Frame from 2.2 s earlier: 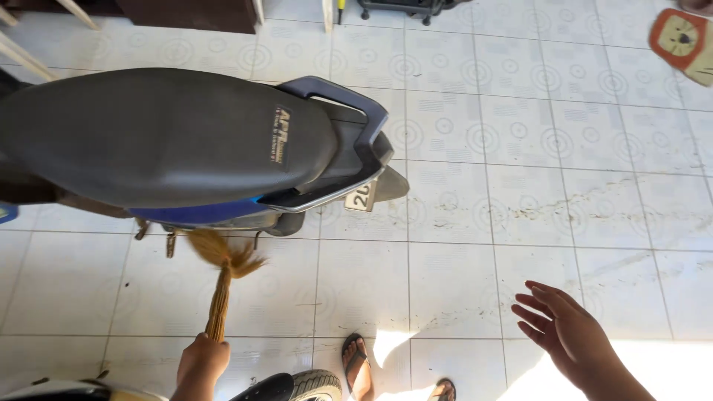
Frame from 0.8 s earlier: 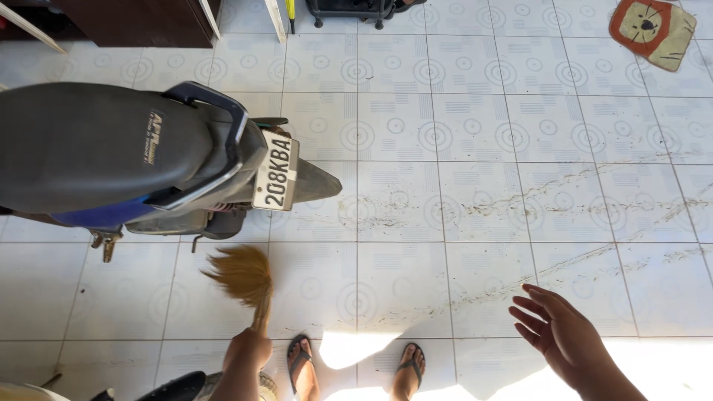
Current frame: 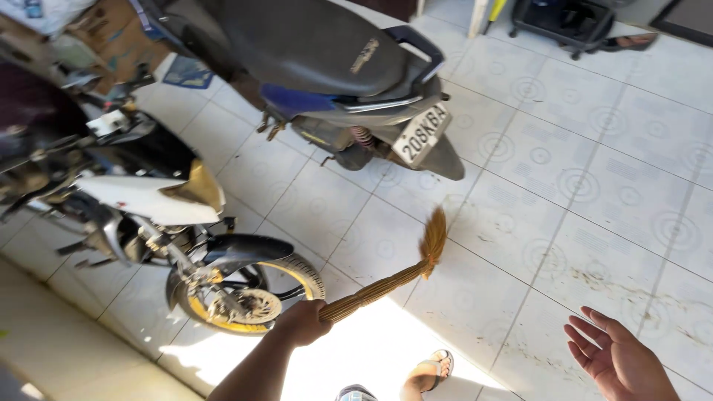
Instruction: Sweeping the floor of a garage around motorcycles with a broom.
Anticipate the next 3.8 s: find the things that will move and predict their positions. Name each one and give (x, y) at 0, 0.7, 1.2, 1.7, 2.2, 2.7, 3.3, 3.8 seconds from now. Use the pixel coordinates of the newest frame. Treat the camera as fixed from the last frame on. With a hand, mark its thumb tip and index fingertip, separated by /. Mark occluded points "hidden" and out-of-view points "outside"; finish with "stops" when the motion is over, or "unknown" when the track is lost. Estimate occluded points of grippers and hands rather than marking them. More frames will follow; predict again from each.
straw broom: (399, 278) outside outside outside outside outside outside outside
left hand: (330, 325)/(326, 316) outside outside outside outside outside outside outside
right hand: (596, 311)/(583, 313) (419, 310)/(417, 305) (234, 279)/(235, 273) (57, 288)/(74, 287) outside outside outside outside

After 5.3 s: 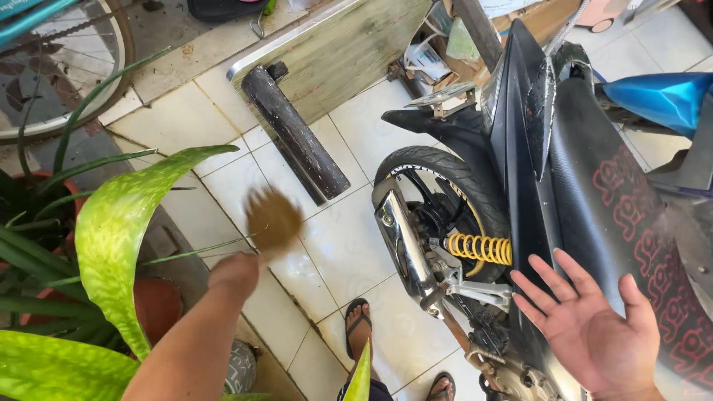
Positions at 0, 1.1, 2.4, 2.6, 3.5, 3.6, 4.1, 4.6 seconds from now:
straw broom: (267, 239) (358, 214) (398, 357) outside outside outside outside outside
left hand: (258, 259)/(248, 266) (333, 238)/(329, 239) (376, 394)/(372, 390) outside outside outside outside outside
right hand: (632, 273)/(554, 251) outside/(649, 349) outside outside outside outside outside outside

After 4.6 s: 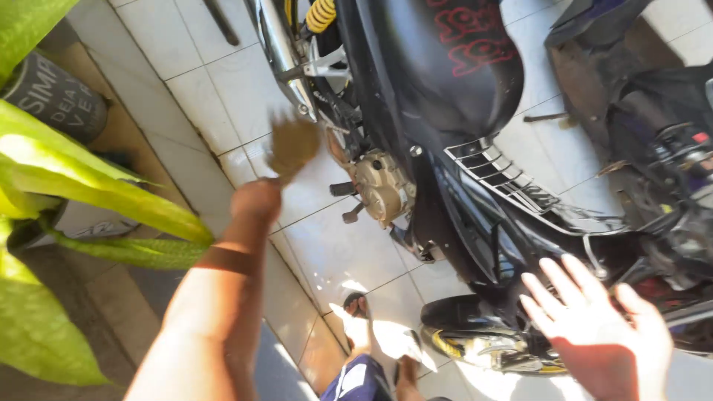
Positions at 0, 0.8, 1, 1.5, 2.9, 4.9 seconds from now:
straw broom: (286, 165) (349, 339) (320, 326) (389, 341) (285, 303) outside
left hand: (271, 191)/(270, 194) (287, 385)/(280, 373) (271, 385)/(257, 381) (354, 381)/(347, 374) (265, 351)/(253, 359) outside
right hand: (621, 283)/(560, 252) outside/(672, 361) outside/(684, 386) outside outside unknown

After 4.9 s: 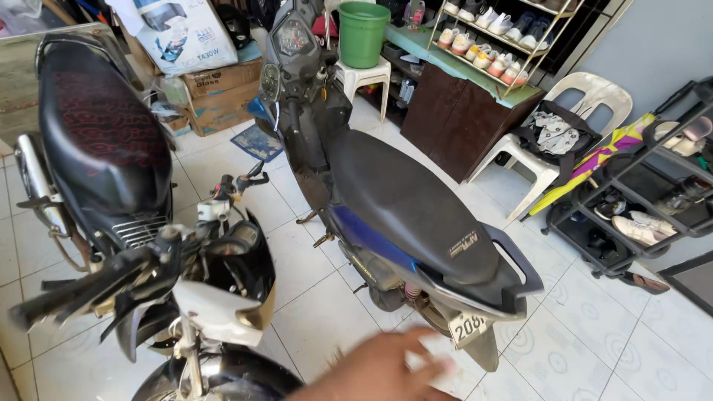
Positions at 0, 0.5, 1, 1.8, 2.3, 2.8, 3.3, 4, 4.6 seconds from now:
straw broom: (338, 359) (363, 291) (374, 262) (375, 209) (329, 209) (286, 195) (299, 228) (314, 289) (299, 313)
left hand: (444, 363)/(431, 347) (313, 251)/(323, 257) (308, 289)/(315, 284) (319, 327)/(319, 303) (277, 296)/(288, 273) (272, 314)/(282, 286) (279, 339)/(283, 313) (281, 390)/(281, 358) outside

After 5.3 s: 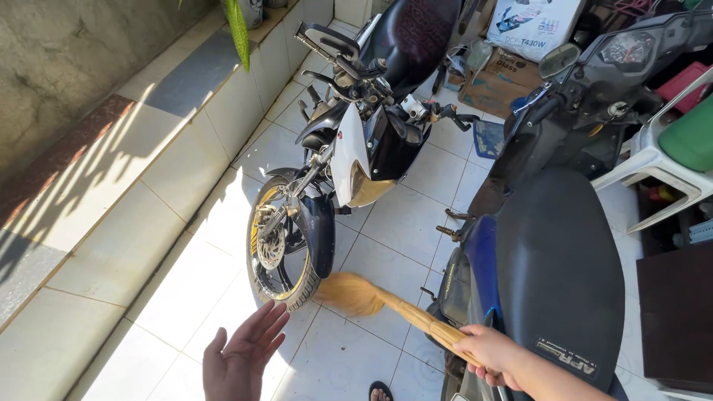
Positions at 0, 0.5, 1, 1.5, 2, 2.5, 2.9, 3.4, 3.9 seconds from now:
straw broom: (396, 303) (473, 192) (451, 207) (420, 239) (366, 336) (359, 335) outside outside (698, 365)
left hand: (223, 327)/(271, 306) (251, 307)/(289, 294) (283, 303)/(306, 290) (258, 336)/(286, 315) outside/(221, 399) outside outside outside/(343, 377) outside
right hand: (456, 346)/(455, 337) (504, 226)/(504, 228) (477, 220)/(476, 222) (446, 259)/(449, 256) (442, 341)/(438, 334) (396, 385)/(399, 366) outside outside outside

